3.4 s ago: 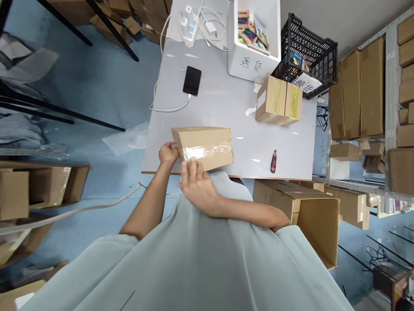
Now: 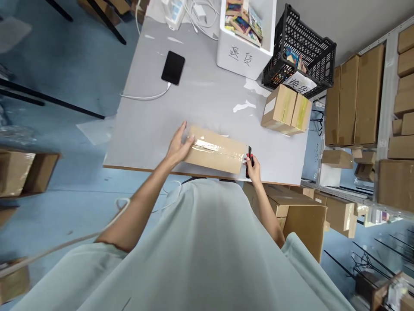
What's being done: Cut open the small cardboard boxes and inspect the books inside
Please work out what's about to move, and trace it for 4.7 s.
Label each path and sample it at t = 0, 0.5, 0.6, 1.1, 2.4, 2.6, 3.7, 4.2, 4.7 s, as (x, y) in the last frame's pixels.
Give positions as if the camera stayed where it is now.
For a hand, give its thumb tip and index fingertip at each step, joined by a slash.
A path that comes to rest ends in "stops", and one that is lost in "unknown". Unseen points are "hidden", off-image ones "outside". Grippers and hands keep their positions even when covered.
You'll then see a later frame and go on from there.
small taped cardboard box: (215, 150) (209, 151) (208, 151) hidden (211, 148) (214, 149) (220, 149) (205, 150) (235, 153)
red and black utility knife: (249, 161) (239, 147) (221, 150) (199, 153) (240, 154) (247, 154) (255, 154) (245, 161) (259, 153)
left hand: (195, 136)/(186, 120) (202, 156)/(194, 131) (202, 159)/(196, 133) unknown
right hand: (248, 158)/(246, 157) (238, 146)/(239, 148) (222, 149)/(228, 151) (194, 152)/(206, 150) unknown

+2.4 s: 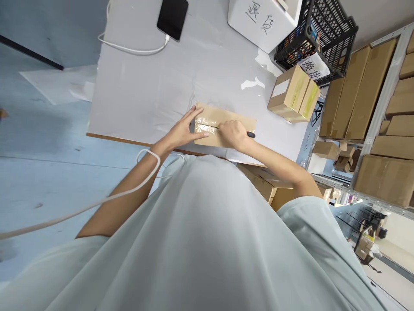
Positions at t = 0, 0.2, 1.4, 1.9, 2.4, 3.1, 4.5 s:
small taped cardboard box: (223, 127) (226, 128) (229, 129) (214, 128) (246, 135) (246, 133) (250, 136)
red and black utility knife: (252, 137) (257, 138) (257, 139) (246, 145) (269, 139) (238, 147) (237, 159)
left hand: (211, 136)/(203, 108) (213, 135)/(202, 109) (217, 117)/(207, 109) (180, 109)/(173, 102) (227, 120)/(223, 117) (234, 124)/(235, 115) (235, 124)/(234, 117)

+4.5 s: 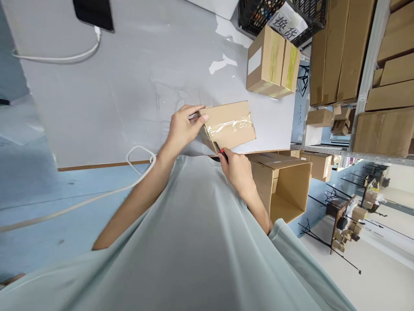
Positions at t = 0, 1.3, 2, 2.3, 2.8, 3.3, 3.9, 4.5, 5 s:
small taped cardboard box: (229, 125) (224, 120) (226, 124) (227, 123) (208, 126) (205, 121) (218, 123) stops
red and black utility knife: (223, 154) (251, 130) (251, 133) (252, 135) (250, 137) (251, 132) (254, 125) (209, 124) (217, 125)
left hand: (210, 116)/(207, 108) (245, 125)/(247, 118) (251, 124)/(247, 122) (250, 125)/(250, 118) (220, 128)/(219, 115) (179, 128)/(183, 111) (191, 128)/(192, 113) (196, 131)/(196, 116) (196, 131)/(195, 116)
right hand: (220, 154)/(220, 154) (250, 128)/(245, 126) (251, 134)/(247, 134) (252, 138)/(248, 139) (245, 126)/(244, 132) unknown

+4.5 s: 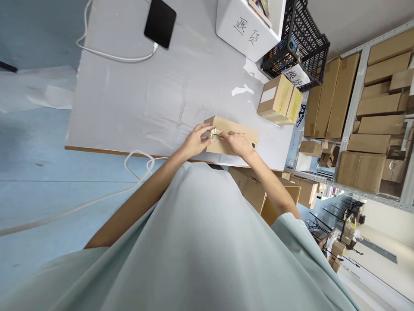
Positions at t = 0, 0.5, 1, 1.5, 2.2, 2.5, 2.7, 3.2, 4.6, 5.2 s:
small taped cardboard box: (232, 136) (232, 137) (232, 138) (232, 137) (227, 138) (220, 136) (220, 132) (233, 137) (238, 137) (238, 138)
red and black utility knife: (226, 136) (233, 138) (260, 148) (268, 148) (258, 152) (246, 154) (248, 150) (257, 141) (221, 144) (220, 154)
left hand: (213, 140)/(215, 127) (213, 139)/(215, 127) (211, 139)/(213, 127) (219, 131)/(213, 124) (214, 129)/(209, 126) (205, 126)/(199, 123) (191, 123)/(186, 120) (209, 126)/(208, 119) (220, 125)/(220, 123) (219, 124)/(220, 121)
right hand: (223, 138)/(222, 136) (223, 135)/(218, 133) (253, 144)/(247, 143) (261, 146)/(254, 145) (258, 149)/(253, 148) (248, 147)/(243, 147) (252, 143)/(246, 142) (258, 141)/(254, 137) (226, 152)/(220, 140) (228, 170)/(222, 155)

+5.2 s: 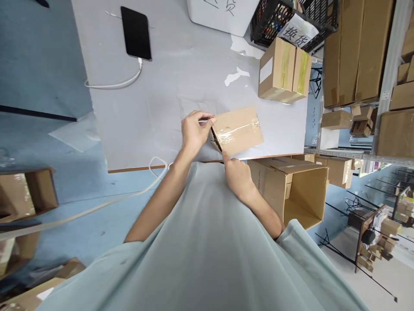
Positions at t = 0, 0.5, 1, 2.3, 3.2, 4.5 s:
red and black utility knife: (221, 152) (271, 139) (266, 134) (267, 135) (267, 139) (269, 134)
left hand: (213, 120)/(213, 117) (259, 125)/(256, 115) (256, 124)/(254, 118) (257, 130)/(256, 123) (256, 131)/(254, 127) (255, 129)/(253, 125)
right hand: (232, 167)/(224, 152) (266, 136)/(267, 125) (255, 139)/(256, 126) (259, 140)/(258, 126) (261, 144)/(256, 134) (261, 140)/(256, 130)

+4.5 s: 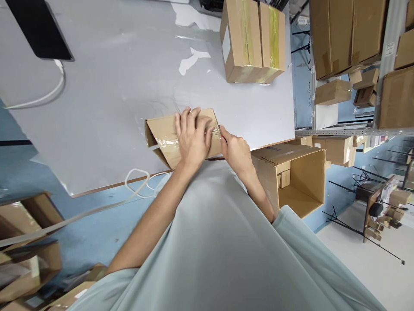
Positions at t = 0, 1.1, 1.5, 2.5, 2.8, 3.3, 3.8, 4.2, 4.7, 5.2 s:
small taped cardboard box: (184, 136) (183, 136) (183, 137) (188, 137) (189, 137) (189, 138) (168, 140) (198, 122) (194, 127) (197, 131)
red and black utility knife: (222, 134) hidden hidden (230, 145) (248, 132) (244, 125) (246, 137) stops
left hand: (213, 126)/(213, 121) (213, 124)/(215, 117) (214, 125)/(215, 120) (213, 126)/(214, 119) (197, 127)/(196, 118) (176, 131)/(147, 117) (124, 140)/(104, 134) (158, 117)/(170, 124) (158, 139)/(161, 139) (183, 155)/(169, 141)
right hand: (224, 139)/(219, 126) (219, 143)/(217, 124) (220, 145)/(219, 128) (227, 137)/(230, 124) (246, 129)/(249, 120) (242, 128)/(245, 118) (212, 121)/(209, 126) (229, 117)/(232, 112) (228, 117)/(229, 116) (226, 115)/(231, 125)

